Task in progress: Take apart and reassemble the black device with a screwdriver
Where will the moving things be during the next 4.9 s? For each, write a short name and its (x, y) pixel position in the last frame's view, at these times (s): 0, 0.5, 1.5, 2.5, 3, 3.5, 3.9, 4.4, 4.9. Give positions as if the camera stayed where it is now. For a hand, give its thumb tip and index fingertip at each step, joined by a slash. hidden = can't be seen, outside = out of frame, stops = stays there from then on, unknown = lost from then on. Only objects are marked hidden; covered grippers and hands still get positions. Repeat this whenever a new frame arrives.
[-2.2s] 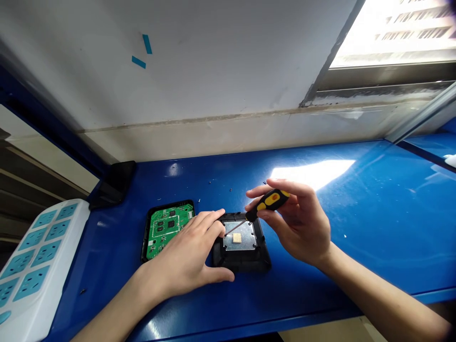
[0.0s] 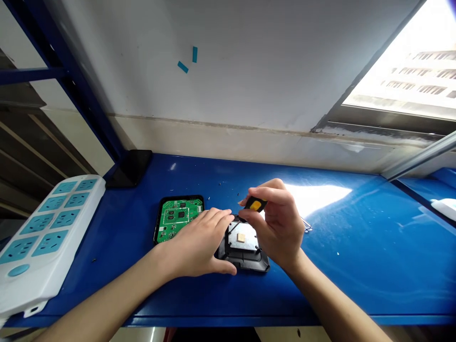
black and yellow screwdriver: (250, 208) (240, 206) (247, 210) (247, 209) (248, 207) (245, 211) (249, 207) (245, 205) (244, 209)
right hand: (239, 209)/(249, 191) (248, 202)/(239, 181) (235, 209)/(236, 191) (260, 209)/(241, 186) (239, 211)/(245, 185) (255, 208)/(235, 190) (234, 209)/(237, 191) (248, 203)/(243, 177) (258, 208)/(237, 185)

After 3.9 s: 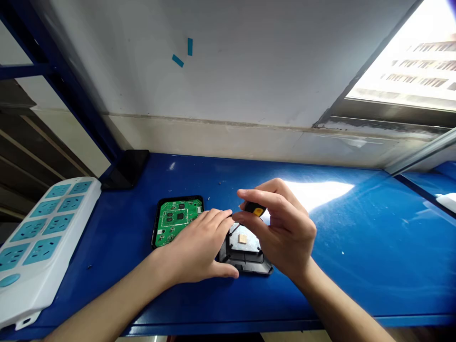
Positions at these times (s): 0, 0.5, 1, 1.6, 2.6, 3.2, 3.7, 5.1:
black and yellow screwdriver: (251, 210) (247, 208) (246, 211) (252, 210) (246, 210) (248, 212) (248, 213) (244, 216)
right hand: (234, 212)/(238, 193) (250, 204)/(244, 178) (260, 210)/(237, 186) (238, 210)/(243, 194) (259, 209)/(240, 187) (261, 209)/(239, 191) (233, 212)/(235, 200) (240, 214)/(233, 198)

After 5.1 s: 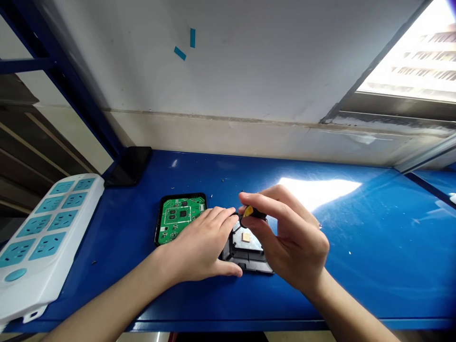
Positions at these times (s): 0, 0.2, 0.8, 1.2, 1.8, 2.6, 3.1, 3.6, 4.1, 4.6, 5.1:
black and yellow screwdriver: (249, 215) (249, 212) (259, 202) (301, 188) (281, 211) (278, 210) (277, 209) (278, 208) (281, 209) (284, 207) (287, 207)
green circuit board: (182, 218) (182, 218) (182, 218) (182, 218) (182, 218) (182, 218) (182, 218) (182, 218) (197, 233) (244, 247) (235, 253)
black plastic case shell: (180, 219) (180, 219) (180, 219) (180, 219) (180, 219) (180, 219) (180, 219) (180, 219) (196, 235) (245, 249) (235, 256)
black cover with metal plate: (248, 243) (248, 243) (248, 243) (251, 242) (250, 240) (274, 252) stops
left hand: (240, 275)/(238, 223) (241, 275)/(238, 224) (240, 275)/(240, 224) (240, 278)/(242, 218) (230, 268)/(241, 215) (232, 277)/(238, 215) (263, 293)/(261, 221) (216, 263)/(209, 191) (167, 254)/(173, 197) (209, 270)/(212, 206) (218, 273)/(219, 205)
right hand: (245, 213)/(239, 196) (242, 210)/(238, 196) (249, 202)/(248, 178) (297, 183)/(305, 164) (274, 205)/(269, 197) (274, 207)/(268, 202) (275, 204)/(268, 202) (275, 204)/(271, 203) (274, 202)/(275, 199) (274, 202)/(276, 199) (279, 200)/(283, 193)

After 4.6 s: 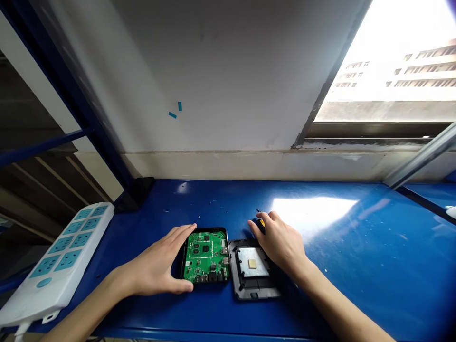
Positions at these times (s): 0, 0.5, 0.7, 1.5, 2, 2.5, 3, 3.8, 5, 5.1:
left hand: (190, 285)/(196, 226) (198, 288)/(203, 225) (198, 290)/(203, 226) (199, 292)/(203, 224) (201, 290)/(204, 226) (200, 291)/(203, 227) (199, 293)/(204, 227) (199, 291)/(203, 225) (199, 296)/(202, 223) (198, 296)/(201, 223)
right hand: (252, 221)/(257, 218) (256, 219)/(262, 213) (247, 220)/(252, 212) (233, 286)/(222, 246) (236, 281)/(224, 249) (237, 281)/(228, 254) (239, 281)/(229, 254) (229, 272)/(220, 246) (234, 253)/(219, 229) (233, 253)/(220, 228)

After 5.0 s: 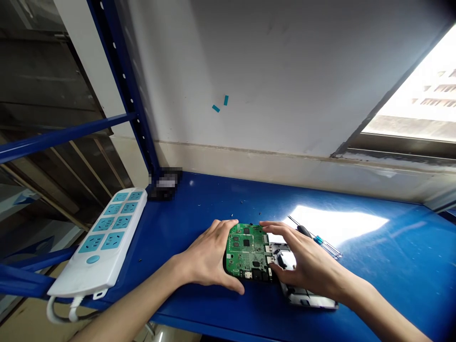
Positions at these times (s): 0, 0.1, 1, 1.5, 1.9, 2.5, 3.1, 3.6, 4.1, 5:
green circuit board: (247, 251) (247, 250) (246, 238) (254, 226) (252, 230) (254, 232) (254, 232) (268, 228) (260, 228) (268, 222)
left hand: (245, 297)/(241, 222) (245, 298)/(240, 222) (236, 270)/(240, 210) (239, 249)/(249, 197) (237, 252)/(248, 204) (239, 255)/(249, 204) (246, 259)/(258, 201) (252, 243)/(269, 198) (280, 268)/(260, 193) (277, 257)/(248, 187)
right hand: (278, 259)/(263, 231) (277, 258)/(264, 231) (275, 249)/(270, 216) (267, 259)/(273, 204) (264, 252)/(270, 205) (266, 253)/(272, 206) (265, 251)/(273, 206) (267, 258)/(289, 205) (262, 278)/(284, 204) (266, 249)/(291, 196)

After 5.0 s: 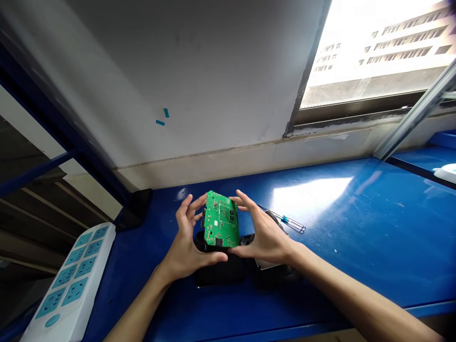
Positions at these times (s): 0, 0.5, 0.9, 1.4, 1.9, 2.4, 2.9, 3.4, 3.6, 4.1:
green circuit board: (222, 221) (220, 224) (221, 225) (222, 226) (226, 225) (224, 225) (208, 227) (209, 230) (211, 229) (216, 230)
left hand: (229, 255)/(193, 195) (220, 246)/(200, 198) (216, 248)/(204, 201) (217, 247)/(207, 203) (224, 241)/(226, 208) (231, 248)/(220, 199) (216, 252)/(195, 193) (215, 259)/(198, 200) (217, 257)/(196, 200) (210, 251)/(203, 207)
right hand: (232, 246)/(238, 190) (237, 243)/(234, 192) (238, 244)/(235, 193) (239, 243)/(237, 191) (233, 243)/(242, 196) (231, 261)/(247, 193) (232, 248)/(233, 197) (235, 248)/(235, 193) (239, 243)/(237, 191) (243, 236)/(237, 191)

